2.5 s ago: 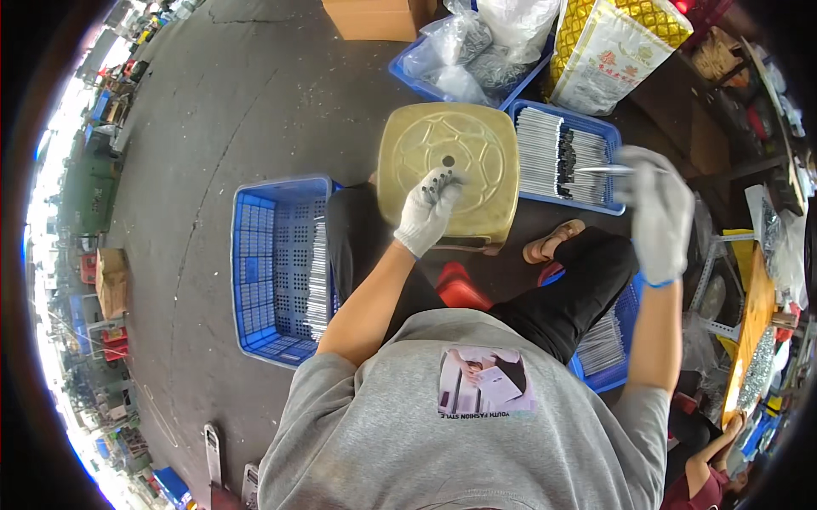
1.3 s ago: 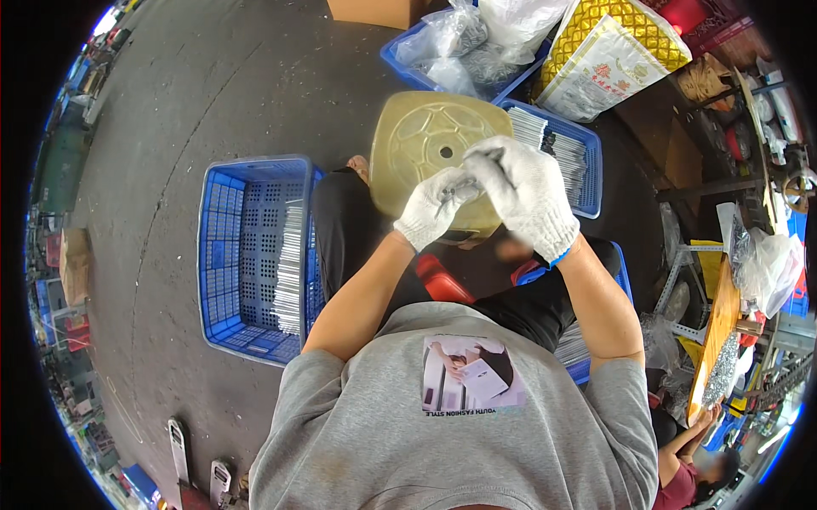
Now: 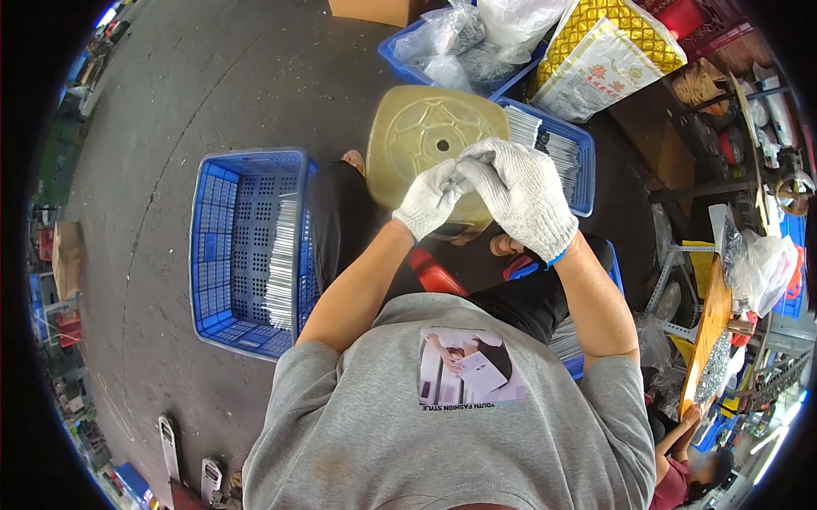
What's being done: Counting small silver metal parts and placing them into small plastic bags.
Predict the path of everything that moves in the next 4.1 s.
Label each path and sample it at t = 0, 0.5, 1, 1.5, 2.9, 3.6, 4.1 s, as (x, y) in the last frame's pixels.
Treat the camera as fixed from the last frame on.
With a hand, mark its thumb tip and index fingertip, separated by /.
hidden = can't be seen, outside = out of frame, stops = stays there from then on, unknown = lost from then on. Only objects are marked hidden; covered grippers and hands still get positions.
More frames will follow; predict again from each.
right hand: (471, 176)/(472, 162) (471, 173)/(470, 160) (494, 155)/(492, 146) (492, 152)/(492, 151) (496, 159)/(494, 154) (473, 166)/(475, 157) (474, 163)/(473, 154)

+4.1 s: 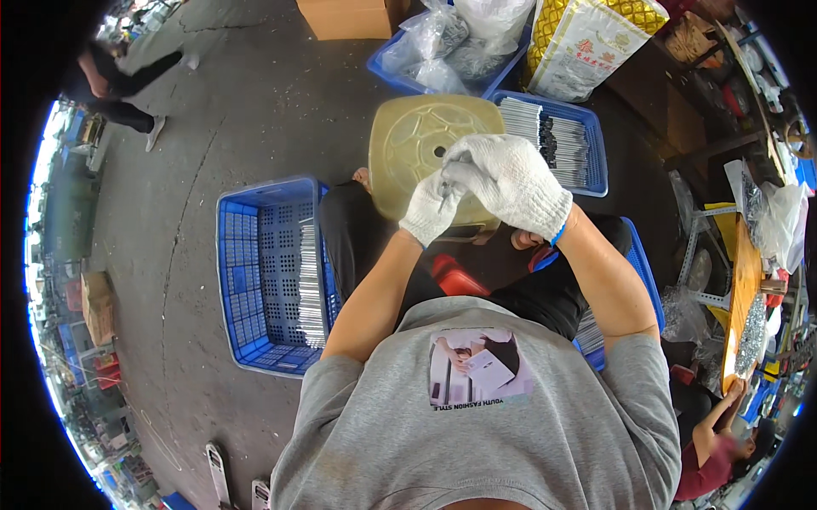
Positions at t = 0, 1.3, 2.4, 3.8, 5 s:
left hand: (465, 190)/(466, 178) (462, 186)/(465, 170) (429, 192)/(437, 178) (567, 149)/(568, 142) (527, 98)/(533, 89)
right hand: (462, 166)/(460, 158) (456, 174)/(458, 163) (449, 201)/(445, 183) (634, 146)/(643, 126) (593, 120)/(589, 114)

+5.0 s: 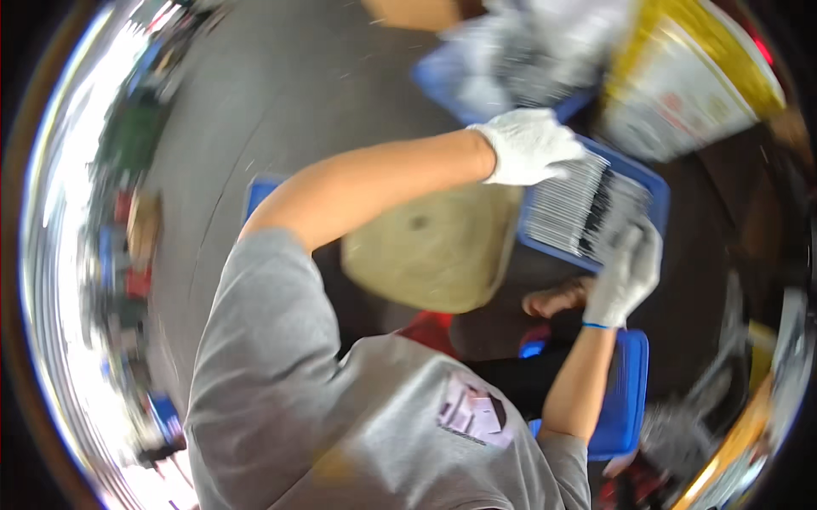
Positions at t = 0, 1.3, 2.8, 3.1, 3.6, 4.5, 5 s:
thick bundle of silver metal tubes: hidden hidden (400, 160) (420, 210) (409, 226) (418, 230) (422, 226)
shiny steel rod tool: hidden hidden hidden hidden (417, 250) (400, 256) (419, 240)
left hand: (554, 170)/(568, 157) (365, 237)/(366, 232) (412, 190)/(409, 160) (438, 234)/(442, 209) (432, 244)/(430, 231) (433, 248)/(432, 225) (440, 247)/(435, 223)
right hand: (629, 230)/(629, 217) (471, 252)/(475, 243) (501, 244)/(502, 249) (498, 284)/(493, 278) (433, 247)/(435, 241) (400, 252)/(407, 238) (419, 241)/(432, 232)

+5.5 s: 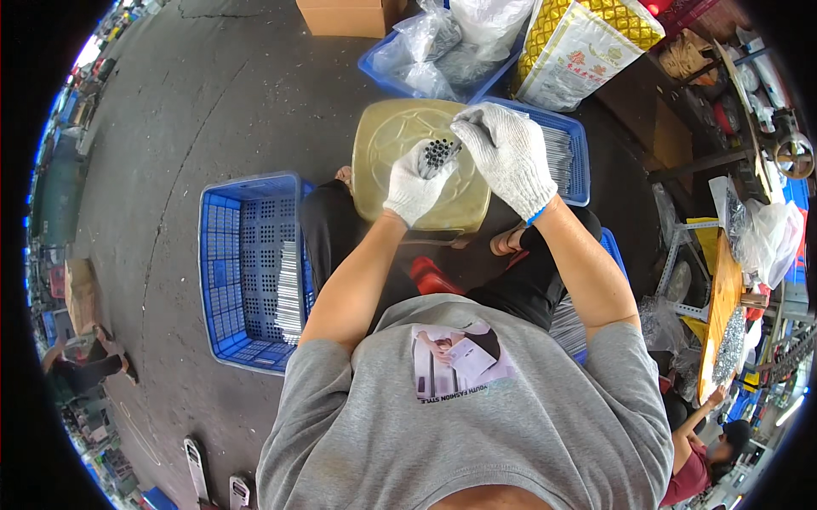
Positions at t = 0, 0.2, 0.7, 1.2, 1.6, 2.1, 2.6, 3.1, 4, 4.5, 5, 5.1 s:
thick bundle of silver metal tubes: (437, 156) (434, 154) (435, 153) (435, 152) (434, 152) (435, 151) (426, 151) (420, 152) (412, 165) (433, 152) (400, 145) (400, 144)
shiny steel rod tool: (460, 143) (457, 144) (455, 144) (471, 124) (475, 120) (456, 134) hidden hidden hidden hidden hidden hidden
single silver metal tube: hidden hidden hidden hidden hidden hidden hidden hidden hidden (467, 143) (619, 179) (623, 233)
left hand: (453, 167)/(443, 149) (453, 166)/(443, 148) (452, 166)/(441, 146) (452, 164)/(441, 143) (452, 165)/(444, 151) (451, 164)/(441, 145) (446, 165)/(441, 147) (442, 165)/(441, 155) (428, 172)/(432, 166) (449, 165)/(449, 148) (426, 156)/(426, 151) (424, 154)/(423, 146)
right hand: (458, 132)/(465, 126) (458, 132)/(467, 127) (454, 133)/(464, 128) (464, 116)/(474, 111) (480, 112)/(481, 115) (459, 121)/(463, 119) (453, 148)/(450, 138) (457, 150)/(455, 134) (580, 161)/(579, 164) (459, 153)/(450, 142) (649, 187)/(641, 185) (646, 238)/(640, 241)

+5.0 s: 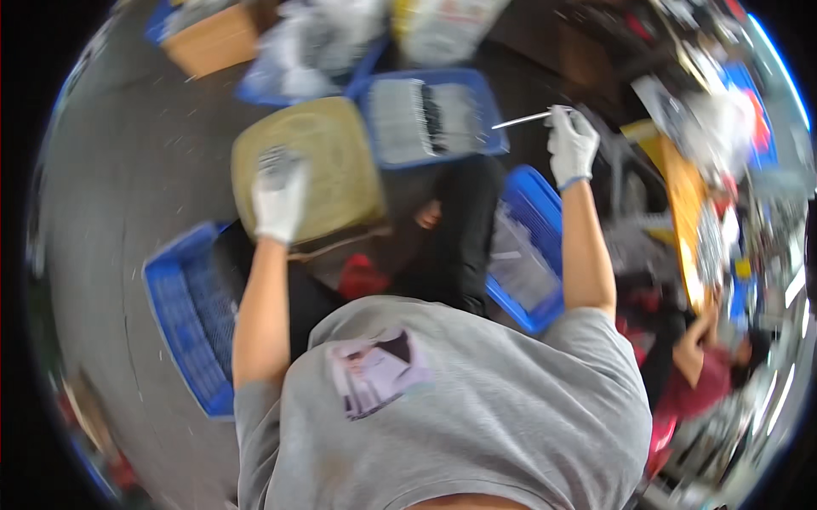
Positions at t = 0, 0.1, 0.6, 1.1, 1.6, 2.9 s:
thick bundle of silver metal tubes: (277, 166) (278, 164) (265, 175) (298, 176) (300, 174) (310, 169)
shiny steel rod tool: hidden hidden hidden (432, 103) (323, 135) (299, 149)
single silver metal tube: (523, 120) (550, 175) hidden hidden hidden hidden
left hand: (304, 167)/(305, 161) (303, 166)/(302, 157) (292, 168)/(292, 163) (319, 175)/(312, 166) (323, 175)/(317, 169) (326, 173)/(316, 162)
right hand: (560, 118)/(551, 119) (578, 172)/(572, 177) (539, 264)/(537, 269) (473, 94)/(454, 91) (334, 113)/(331, 121) (298, 132)/(302, 126)

